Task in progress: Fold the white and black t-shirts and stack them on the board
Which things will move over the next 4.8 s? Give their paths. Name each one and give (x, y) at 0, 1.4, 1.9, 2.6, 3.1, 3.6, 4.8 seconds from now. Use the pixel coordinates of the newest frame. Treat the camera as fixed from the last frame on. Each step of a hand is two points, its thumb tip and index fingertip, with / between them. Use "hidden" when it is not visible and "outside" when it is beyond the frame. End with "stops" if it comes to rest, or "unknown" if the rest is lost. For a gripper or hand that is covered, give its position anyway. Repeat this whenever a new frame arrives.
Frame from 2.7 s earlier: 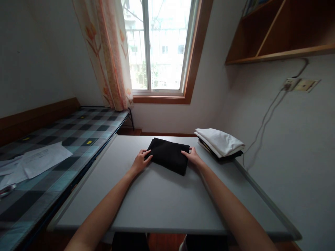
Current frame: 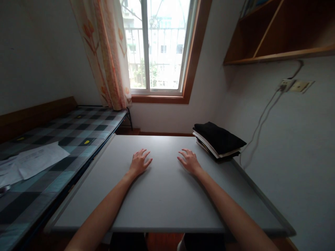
black t-shirt with pink lettering: (219, 137) (219, 137) (223, 138) (216, 112) (173, 153) (164, 155) (152, 160)
left hand: (151, 159)/(151, 152) (153, 163)/(152, 154) (153, 163)/(152, 154) (153, 163)/(152, 154) (146, 156)/(149, 154) (155, 168)/(157, 161) (147, 168)/(151, 167)
right hand: (180, 157)/(179, 153) (174, 161)/(176, 153) (199, 136)/(201, 130) (222, 120)/(227, 115) (163, 160)/(167, 152) (181, 143)/(179, 139) (164, 159)/(164, 156)

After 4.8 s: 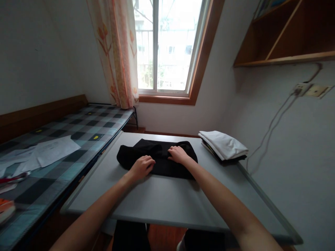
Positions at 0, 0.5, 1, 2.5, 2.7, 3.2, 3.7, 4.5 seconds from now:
black t-shirt with pink lettering: (158, 157) (167, 161) (171, 145) (130, 156) (125, 157) stops
white t-shirt: (224, 144) (224, 144) (224, 144) hidden (221, 129) (178, 151) (171, 156) (171, 157)
left hand: (153, 165)/(156, 165) (162, 160)/(166, 155) (116, 137)/(116, 138) (132, 162)/(136, 149) (133, 160)/(136, 150) (156, 157)/(157, 156) (162, 160)/(162, 161) (161, 170)/(166, 171)
right hand: (168, 158)/(169, 155) (180, 141)/(180, 145) (217, 122)/(217, 127) unknown

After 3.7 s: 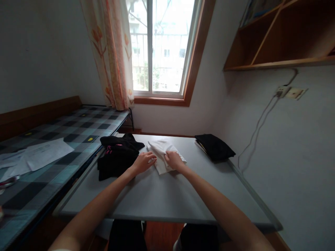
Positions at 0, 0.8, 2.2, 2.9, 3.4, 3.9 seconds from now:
white t-shirt: (165, 155) (165, 156) (172, 153) (133, 124) (126, 156) (123, 153)
black t-shirt with white stripes: (215, 146) (215, 146) (215, 146) (215, 146) (215, 144) (204, 131)
left hand: (156, 159)/(156, 160) (156, 169)/(161, 169) (121, 132)/(119, 133) (113, 89)/(110, 93) (135, 149)/(134, 146) (137, 145)/(137, 143)
right hand: (165, 155)/(165, 157) (174, 158)/(173, 159) unknown

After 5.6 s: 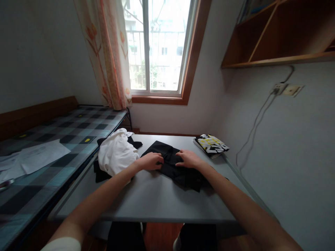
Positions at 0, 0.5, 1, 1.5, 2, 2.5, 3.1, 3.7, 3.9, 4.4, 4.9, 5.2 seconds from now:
black t-shirt with white stripes: (174, 164) (179, 164) (188, 158) (170, 157) (125, 142) (120, 145) stops
black and yellow printed t-shirt: (211, 144) (211, 144) (211, 144) (211, 144) (211, 143) (206, 136) (166, 156) (174, 159) (173, 159) (175, 164) (182, 163) (182, 154)
left hand: (160, 166)/(163, 166) (170, 167)/(178, 161) (138, 141)/(140, 141) (166, 131)/(166, 129) (122, 139)/(123, 135) (127, 149)/(126, 143) (161, 161)/(164, 157) (161, 170)/(169, 169) (157, 166)/(159, 166) (170, 169)/(173, 162) (165, 165)/(167, 163) (138, 136)/(137, 135)
right hand: (178, 162)/(178, 157) (185, 143)/(182, 144) (225, 134)/(223, 135) (178, 122)/(175, 121) (206, 144)/(211, 138) (208, 140)/(208, 139) (174, 145)/(173, 150) (173, 165)/(170, 162) (171, 162)/(173, 163) (181, 144)/(183, 146) (199, 137)/(199, 138) (224, 127)/(225, 130)

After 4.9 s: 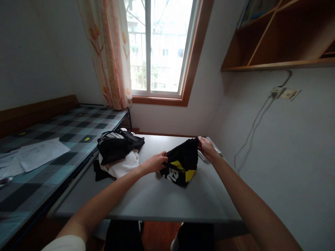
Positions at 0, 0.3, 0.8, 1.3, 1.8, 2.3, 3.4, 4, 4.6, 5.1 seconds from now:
black and yellow printed t-shirt: (181, 163) (181, 154) (170, 149) (121, 154) (117, 152) stops
cream white t-shirt: (215, 150) (215, 150) (215, 150) (204, 146) (175, 154) (181, 159) (179, 159) (191, 148) (175, 139) (174, 144)
left hand: (164, 164)/(166, 163) (139, 135)/(137, 135) (150, 114)/(153, 108) (130, 142)/(128, 141) (156, 149)/(157, 146) (174, 180)/(179, 177) unknown
right hand: (198, 138)/(198, 139) (223, 129)/(224, 132) (184, 116)/(183, 117) (198, 153)/(201, 148) (179, 147)/(181, 153) (196, 156)/(191, 154) (194, 140)/(194, 142) (222, 132)/(223, 135) (229, 120)/(227, 123) (210, 111)/(210, 115)

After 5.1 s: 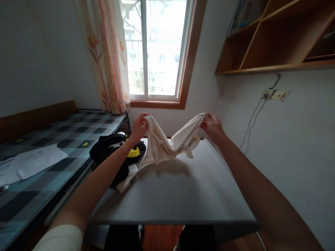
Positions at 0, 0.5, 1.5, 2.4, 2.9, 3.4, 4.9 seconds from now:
cream white t-shirt: (171, 146) (172, 145) (120, 161) stops
left hand: (146, 119)/(147, 118) (147, 123)/(147, 121) (125, 142)/(124, 137) (169, 167)/(168, 158) (169, 167)/(168, 159) (169, 167)/(168, 159) (158, 158)/(157, 149)
right hand: (204, 113)/(205, 117) (197, 118)/(197, 123) (189, 151)/(188, 152) (182, 159)/(185, 153) (182, 160)/(185, 154) unknown

